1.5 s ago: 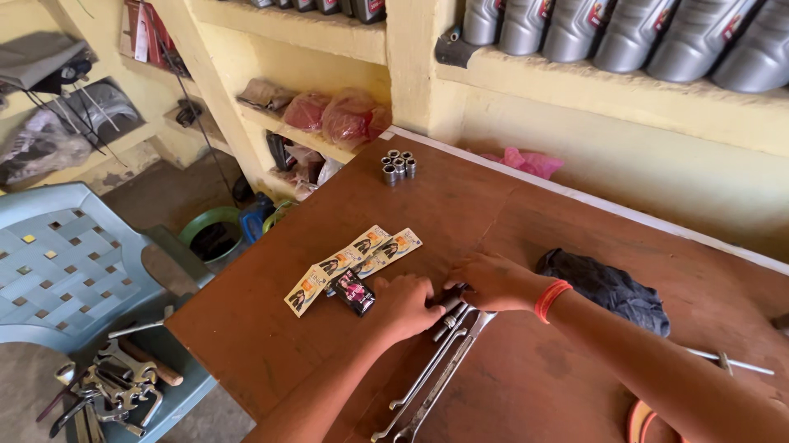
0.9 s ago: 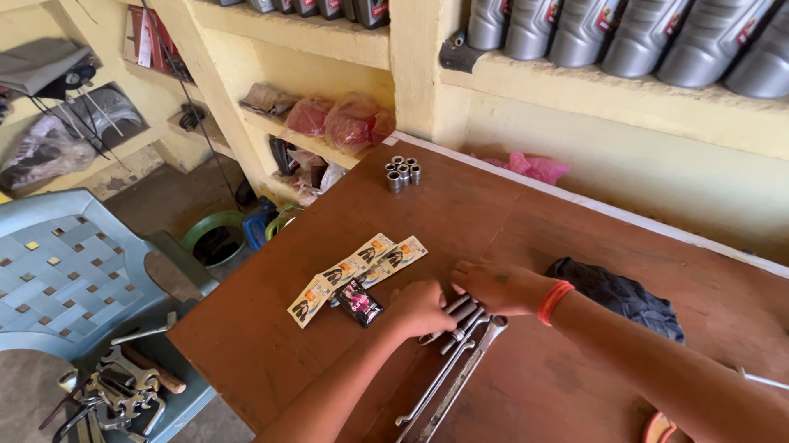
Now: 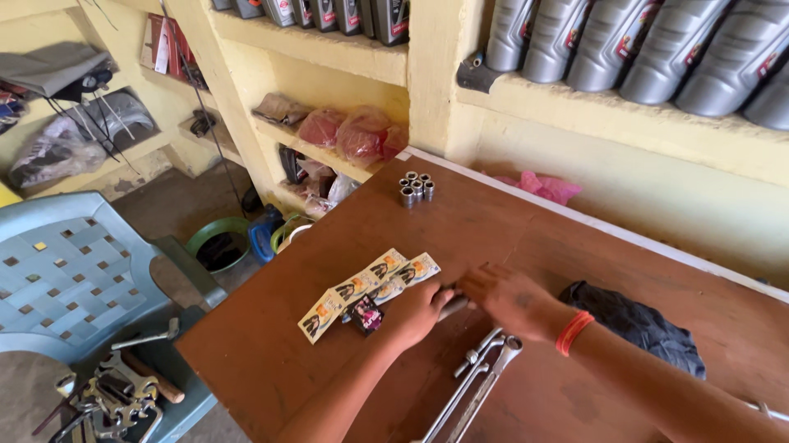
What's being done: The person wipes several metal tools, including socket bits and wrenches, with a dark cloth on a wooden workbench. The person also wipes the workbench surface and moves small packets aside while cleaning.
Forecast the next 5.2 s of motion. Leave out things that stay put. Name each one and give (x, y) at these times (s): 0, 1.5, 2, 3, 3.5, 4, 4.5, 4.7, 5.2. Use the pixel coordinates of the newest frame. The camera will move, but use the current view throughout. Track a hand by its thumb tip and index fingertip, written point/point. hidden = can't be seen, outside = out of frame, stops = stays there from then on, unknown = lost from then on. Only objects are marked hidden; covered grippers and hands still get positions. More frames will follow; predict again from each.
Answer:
slim ring wrench: (456, 391) (456, 391) (456, 391) (456, 391) (455, 390) (471, 349) (503, 244) stops
large ring wrench: (483, 394) (483, 394) (483, 394) (483, 394) (464, 399) (477, 352) (506, 248) stops
dark cylindrical metal tool: (451, 305) (486, 232) stops
short silver wrench: (477, 352) (477, 352) (470, 355) (429, 376) hidden hidden hidden hidden (498, 242)
left hand: (451, 291)/(434, 305) (475, 326)/(462, 320) (462, 357)/(453, 354) (420, 389)/(406, 374) (448, 401)/(429, 372) (447, 362)/(440, 351) (480, 255)/(477, 252) (479, 256)/(481, 250) (492, 272)/(476, 242)
right hand: (473, 307)/(460, 293) (505, 334)/(496, 325) (480, 354)/(468, 347) (490, 402)/(452, 376) (477, 376)/(462, 358) (483, 347)/(472, 333) (520, 251)/(504, 241) (517, 255)/(506, 240) (510, 261)/(513, 233)

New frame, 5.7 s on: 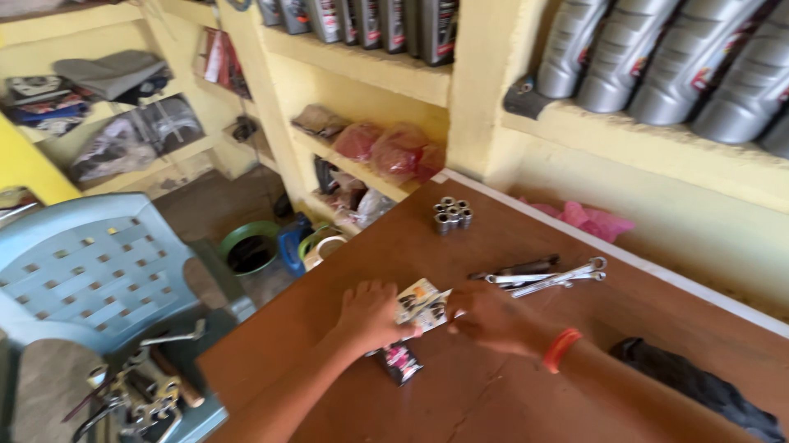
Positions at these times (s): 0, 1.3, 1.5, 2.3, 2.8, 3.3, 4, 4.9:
dark cloth: (690, 388) (690, 388) (690, 388) (690, 388) (690, 388) (690, 388) (694, 410) (611, 383)
strips of pale sachets: (417, 306) (394, 318) (403, 327) (407, 317) (648, 318) (677, 346) (674, 306) (674, 306)
black and pink sachet: (399, 362) (450, 319) (455, 312) (465, 317) (685, 308) (697, 344) (717, 352) (717, 352)
left hand: (416, 335)/(390, 298) (404, 316)/(396, 312) (422, 331)/(410, 318) (419, 336)/(423, 303) (644, 322)/(626, 281) (651, 329)/(636, 302) (547, 319)/(534, 300) (481, 371)/(465, 338)
right hand: (454, 326)/(454, 320) (442, 318)/(457, 313) (450, 311)/(462, 310) (467, 317)/(468, 302) (676, 305)/(671, 291) (690, 340)/(695, 330) (652, 409)/(648, 348) (586, 351)/(604, 319)

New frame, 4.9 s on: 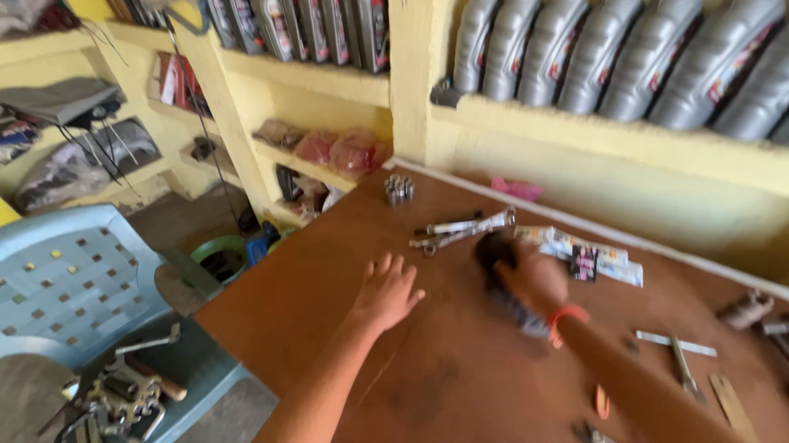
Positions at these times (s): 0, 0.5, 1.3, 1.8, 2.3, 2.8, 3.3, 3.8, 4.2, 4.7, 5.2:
dark cloth: (510, 281) (465, 291) (481, 264) (446, 280) (367, 278) (326, 275) (318, 260) (275, 264) (331, 271) (322, 295) (301, 362)
left hand: (422, 294)/(409, 273) (419, 313)/(399, 291) (341, 308)/(314, 291) (321, 319)/(297, 307) (323, 315)/(297, 305) (275, 279)/(248, 267) (254, 282)/(216, 273) (231, 284)/(193, 277) (203, 304)/(193, 286) (249, 301)/(231, 287) (290, 314)/(269, 294)
right hand: (499, 269)/(511, 246) (459, 285)/(466, 251) (464, 257)/(491, 235) (436, 272)/(445, 249) (368, 278)/(374, 251) (334, 270)/(339, 242) (338, 264)/(334, 244) (274, 274)/(274, 237) (338, 264)/(341, 238) (337, 284)/(331, 260) (316, 352)/(312, 313)

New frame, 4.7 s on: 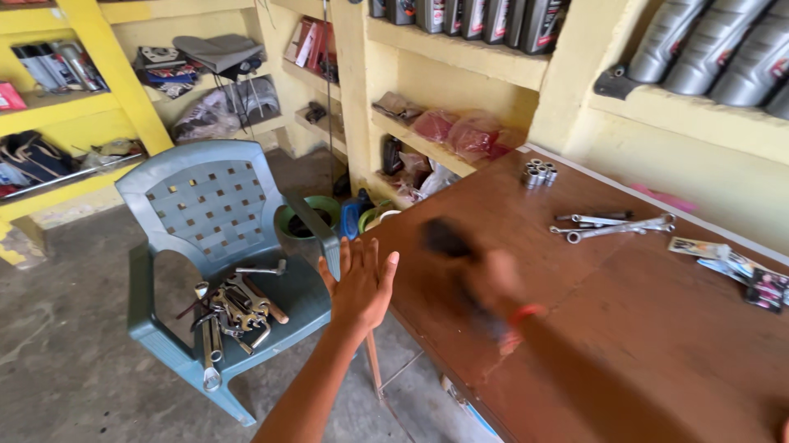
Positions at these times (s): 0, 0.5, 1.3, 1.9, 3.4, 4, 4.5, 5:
dark cloth: (462, 271) (440, 325) (415, 335) (647, 272) (618, 272) (478, 186) (287, 206) (459, 198)
left hand: (394, 258)/(371, 241) (430, 280)/(404, 257) (458, 230)/(429, 217) (667, 209)/(636, 182) (552, 237)/(551, 233) (433, 161)/(424, 151) (240, 171)/(230, 164) (432, 218)/(427, 214)
right hand: (466, 265)/(462, 241) (441, 324)/(443, 286) (412, 315)/(411, 294) (646, 241)/(641, 227) (628, 251)/(613, 237) (476, 157)/(460, 161) (299, 214)/(287, 181) (465, 176)/(458, 156)

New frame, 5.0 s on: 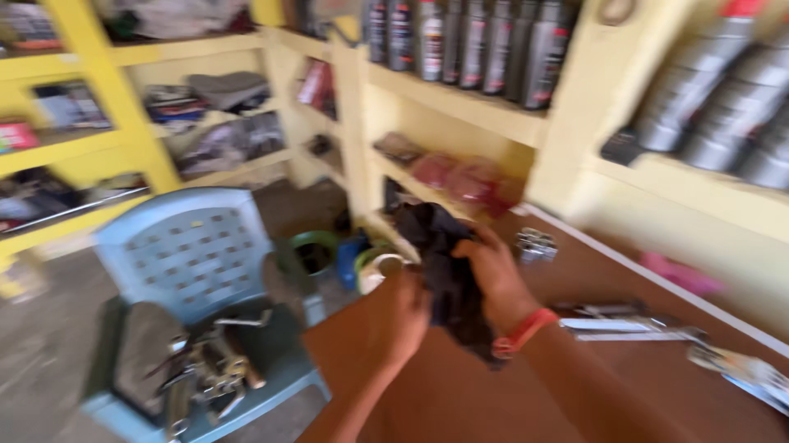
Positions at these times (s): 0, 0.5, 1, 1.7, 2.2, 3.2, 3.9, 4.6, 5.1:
dark cloth: (450, 277) (661, 337) (658, 359) (587, 319) (651, 280) (712, 317) (670, 340) (643, 248) (662, 316)
slim ring wrench: (610, 325) (585, 324) (576, 320) (607, 253) (608, 309) (650, 242) (637, 253) (602, 213) (630, 219)
left hand: (421, 293)/(416, 287) (539, 328)/(540, 319) (533, 313)/(529, 314) (565, 295)/(566, 298) (574, 339)/(576, 347) (638, 250)/(646, 249) (625, 212)/(640, 231) (534, 157)/(551, 172) (532, 154)/(562, 183)
right hand: (458, 253)/(451, 226) (672, 311)/(658, 285) (670, 330)/(653, 303) (589, 281)/(605, 264) (667, 230)/(652, 236) (686, 260)/(695, 215) (722, 225)/(681, 220) (640, 275)/(653, 212) (682, 273)/(667, 257)

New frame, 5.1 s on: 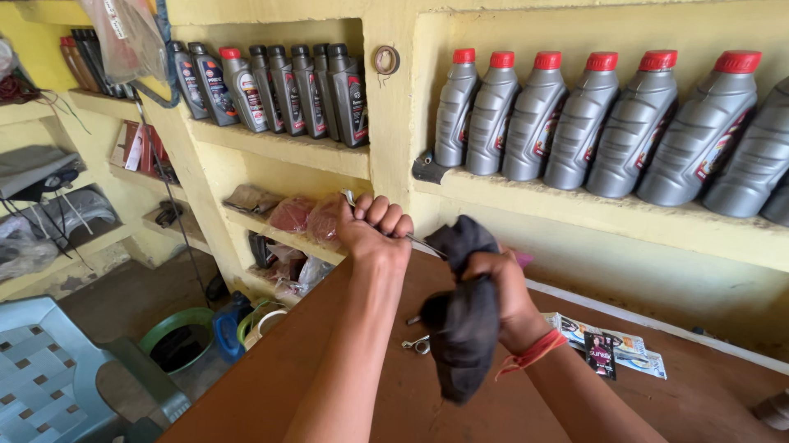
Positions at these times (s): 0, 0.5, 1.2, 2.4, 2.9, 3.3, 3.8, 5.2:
dark cloth: (464, 308) (520, 308) (533, 317) (503, 329) (497, 311) (516, 351) (555, 430) (534, 386)
slim ring wrench: (409, 239) (444, 268) (462, 281) (434, 291) (441, 278) (421, 339) (441, 420) (440, 434)
left hand: (338, 196)/(363, 217) (431, 253)/(430, 252) (441, 286)/(423, 307) (423, 300)/(416, 305) (433, 288)/(421, 307) (435, 334)/(432, 344) (458, 415)/(438, 415) (455, 427)/(423, 426)
right hand: (466, 269)/(456, 258) (512, 278)/(497, 261) (518, 279)/(515, 263) (483, 259)/(471, 260) (480, 246)/(476, 255) (514, 271)/(506, 281) (512, 359)/(515, 367) (544, 350)/(531, 326)

